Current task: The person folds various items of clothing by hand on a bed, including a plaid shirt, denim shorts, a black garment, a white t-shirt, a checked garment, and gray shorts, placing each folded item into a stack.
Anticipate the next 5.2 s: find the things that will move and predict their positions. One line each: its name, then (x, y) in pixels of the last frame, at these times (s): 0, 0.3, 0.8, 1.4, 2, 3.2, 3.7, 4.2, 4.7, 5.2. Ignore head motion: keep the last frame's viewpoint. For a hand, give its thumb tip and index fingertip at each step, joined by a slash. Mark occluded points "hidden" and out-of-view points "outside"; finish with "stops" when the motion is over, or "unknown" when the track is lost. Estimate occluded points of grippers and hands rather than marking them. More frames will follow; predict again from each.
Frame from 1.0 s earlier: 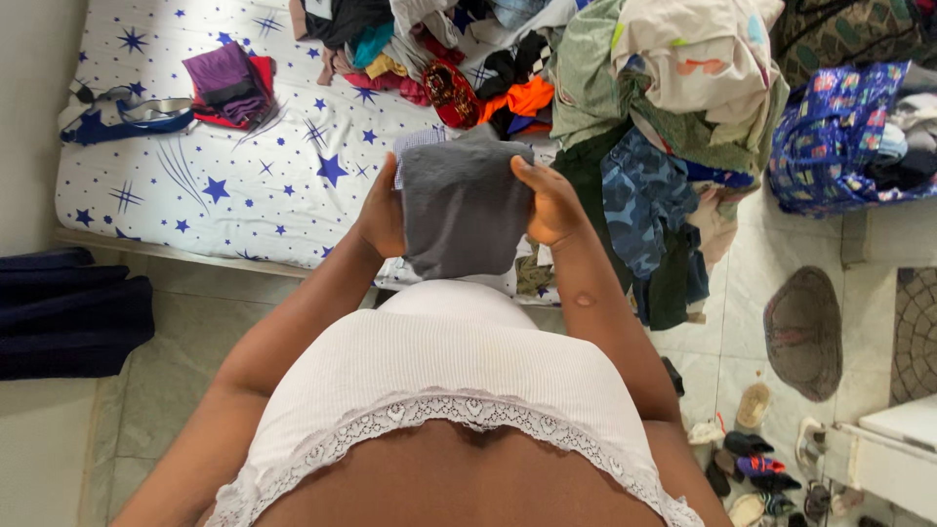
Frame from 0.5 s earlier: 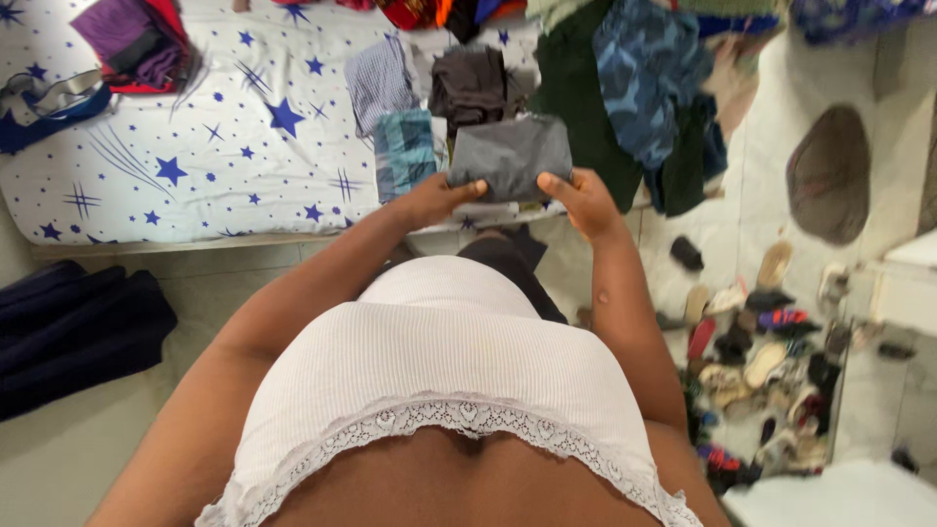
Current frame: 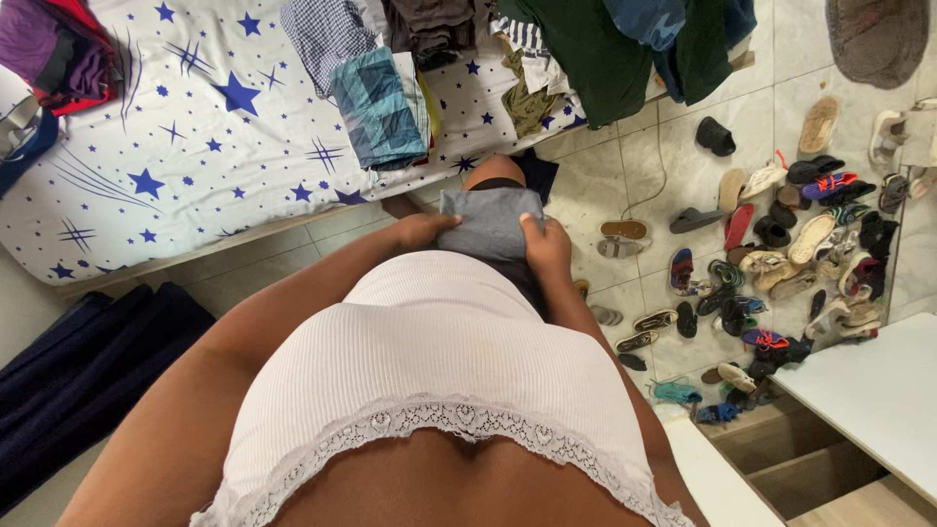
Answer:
gray shorts: (490, 222) (498, 213) (509, 114) (478, 81) stops
blue camouflage denim shorts: (644, 18) (644, 18) (644, 18) outside (520, 59) outside (484, 81) (533, 83) (604, 269) (677, 257)
left hand: (460, 217)/(451, 232) (456, 235)/(460, 227) (483, 88)/(482, 76) (515, 109)/(513, 108) outside unknown
right hand: (525, 210)/(529, 230) (532, 206)/(544, 210) (518, 159)/(524, 145) outside (641, 14)/outside outside/(852, 149) (675, 68)/outside (741, 39)/outside (642, 263)/(598, 221) (749, 282)/(672, 245)

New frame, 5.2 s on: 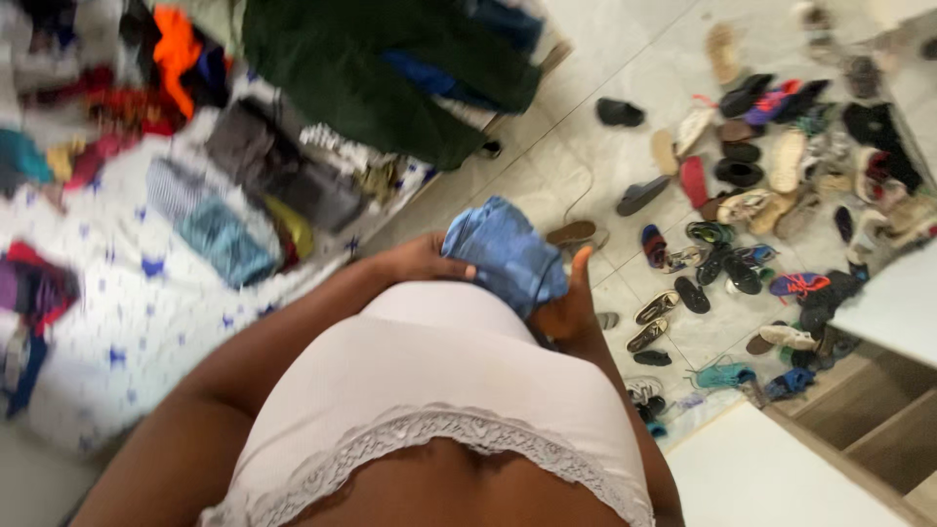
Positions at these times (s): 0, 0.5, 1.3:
blue camouflage denim shorts: (505, 255) (370, 197) (273, 201)
left hand: (470, 273)/(481, 257) (369, 224)/(366, 213) (380, 222)/(383, 220)
right hand: (586, 247)/(507, 245) (496, 179)/(468, 201) (451, 208)/(440, 217)

